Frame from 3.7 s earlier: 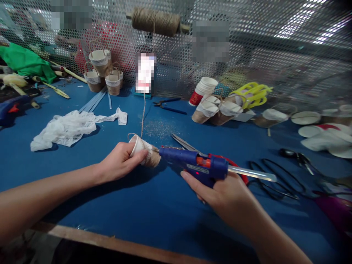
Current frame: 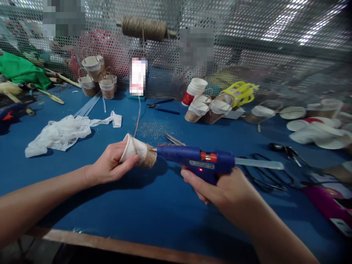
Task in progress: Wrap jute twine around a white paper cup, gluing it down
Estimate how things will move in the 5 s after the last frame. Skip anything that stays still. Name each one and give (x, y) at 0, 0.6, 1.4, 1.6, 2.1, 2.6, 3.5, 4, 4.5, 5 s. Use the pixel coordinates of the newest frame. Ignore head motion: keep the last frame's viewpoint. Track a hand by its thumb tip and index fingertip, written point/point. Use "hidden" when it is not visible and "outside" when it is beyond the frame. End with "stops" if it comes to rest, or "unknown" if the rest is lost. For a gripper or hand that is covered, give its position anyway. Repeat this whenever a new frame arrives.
white paper cup partly wrapped in twine: (138, 152) (139, 157) (144, 175) (144, 170) (143, 168) (144, 174) (143, 172) (144, 173) (143, 172) (136, 150)
blue hot glue gun: (199, 161) (192, 125) (190, 134) stops
jute twine strand: (137, 124) (137, 124) (139, 138) (158, 135) (169, 143) (162, 145) (167, 143) (162, 141) (155, 139) (137, 125)
left hand: (137, 157)/(131, 166) (138, 164)/(131, 174) (143, 188)/(139, 197) (141, 173)/(133, 186) (144, 162)/(147, 172) (142, 173)/(132, 188) (149, 164)/(149, 177) (143, 170)/(134, 188) (139, 173)/(128, 190) (136, 140)/(144, 146)
right hand: (183, 173)/(184, 178) (188, 128)/(193, 136) (135, 141)/(131, 146) (157, 125)/(152, 133) (172, 124)/(168, 131) (160, 129)/(158, 136) (167, 125)/(165, 134) (159, 131)/(157, 139) (149, 140)/(149, 149) (158, 135)/(157, 138)

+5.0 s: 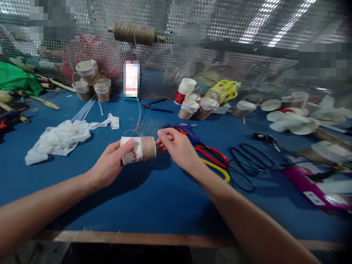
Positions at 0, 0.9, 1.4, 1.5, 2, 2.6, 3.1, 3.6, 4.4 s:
white paper cup partly wrapped in twine: (138, 149) (140, 148) (140, 149) (140, 149) (139, 149) (141, 153) (142, 156) (143, 160) (138, 156)
left hand: (137, 139)/(145, 144) (139, 144)/(146, 142) (138, 144)/(144, 143) (138, 143)/(144, 143) (137, 140)/(144, 143) (144, 149)/(148, 148) (147, 160)/(147, 162) (147, 161)/(144, 171) (141, 152)/(141, 162)
right hand: (156, 133)/(156, 137) (151, 152)/(151, 135) (149, 154)/(149, 137) (149, 154)/(148, 137) (153, 144)/(155, 140) (156, 158)/(159, 161) (159, 155)/(157, 149) (162, 147)/(157, 148) (186, 133)/(187, 130)

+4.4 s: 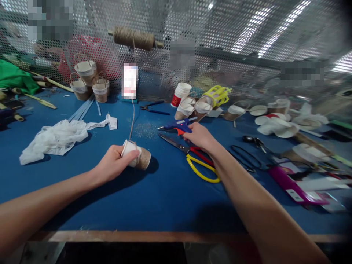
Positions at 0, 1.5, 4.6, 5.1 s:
blue hot glue gun: (179, 127) hidden hidden (182, 153)
left hand: (139, 152)/(139, 162) (141, 150)/(146, 158) (139, 157)/(141, 167) (140, 155)/(146, 162)

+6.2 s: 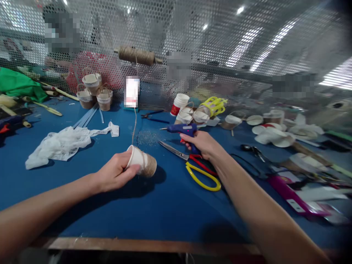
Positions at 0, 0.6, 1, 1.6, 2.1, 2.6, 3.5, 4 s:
white paper cup partly wrapped in twine: (141, 161) (147, 171) (147, 172) (143, 173) (145, 176) (147, 178) (144, 172) (136, 157)
blue hot glue gun: (184, 130) (183, 140) stops
jute twine strand: (134, 131) (134, 131) (157, 143) (165, 146) (161, 147) (153, 148) (138, 145) (145, 116)
left hand: (139, 165)/(136, 177) (143, 180)/(139, 190) (143, 175)/(141, 187) (144, 163)/(143, 175) (145, 168)/(146, 180) (144, 176)/(136, 193) (141, 164)/(141, 175) (135, 145)/(138, 153)
right hand: (180, 135)/(183, 141) (147, 143)/(140, 160) (154, 139)/(152, 144) (167, 134)/(164, 138) (159, 137)/(157, 142) (150, 146)/(149, 152) (142, 154)/(143, 163) (141, 162)/(148, 156)

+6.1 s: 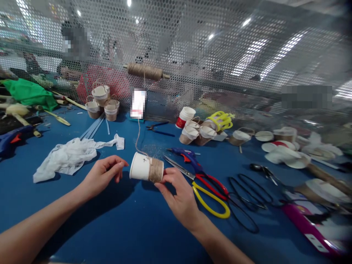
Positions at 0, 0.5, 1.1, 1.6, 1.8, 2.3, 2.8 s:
white paper cup partly wrapped in twine: (147, 169) (144, 169) (139, 174) (135, 182) (136, 181) (139, 177) (148, 177)
left hand: (124, 163)/(125, 169) (126, 164)/(125, 168) (124, 161)/(127, 161) (131, 175)/(135, 168) (132, 175)/(133, 166) (130, 175)/(132, 169) (144, 183)/(150, 185)
right hand: (158, 183)/(162, 186) (156, 181)/(160, 185) (151, 189)/(153, 192) (150, 193)/(149, 195) (150, 193)/(150, 195) (151, 193)/(153, 197) (187, 154)/(189, 154)

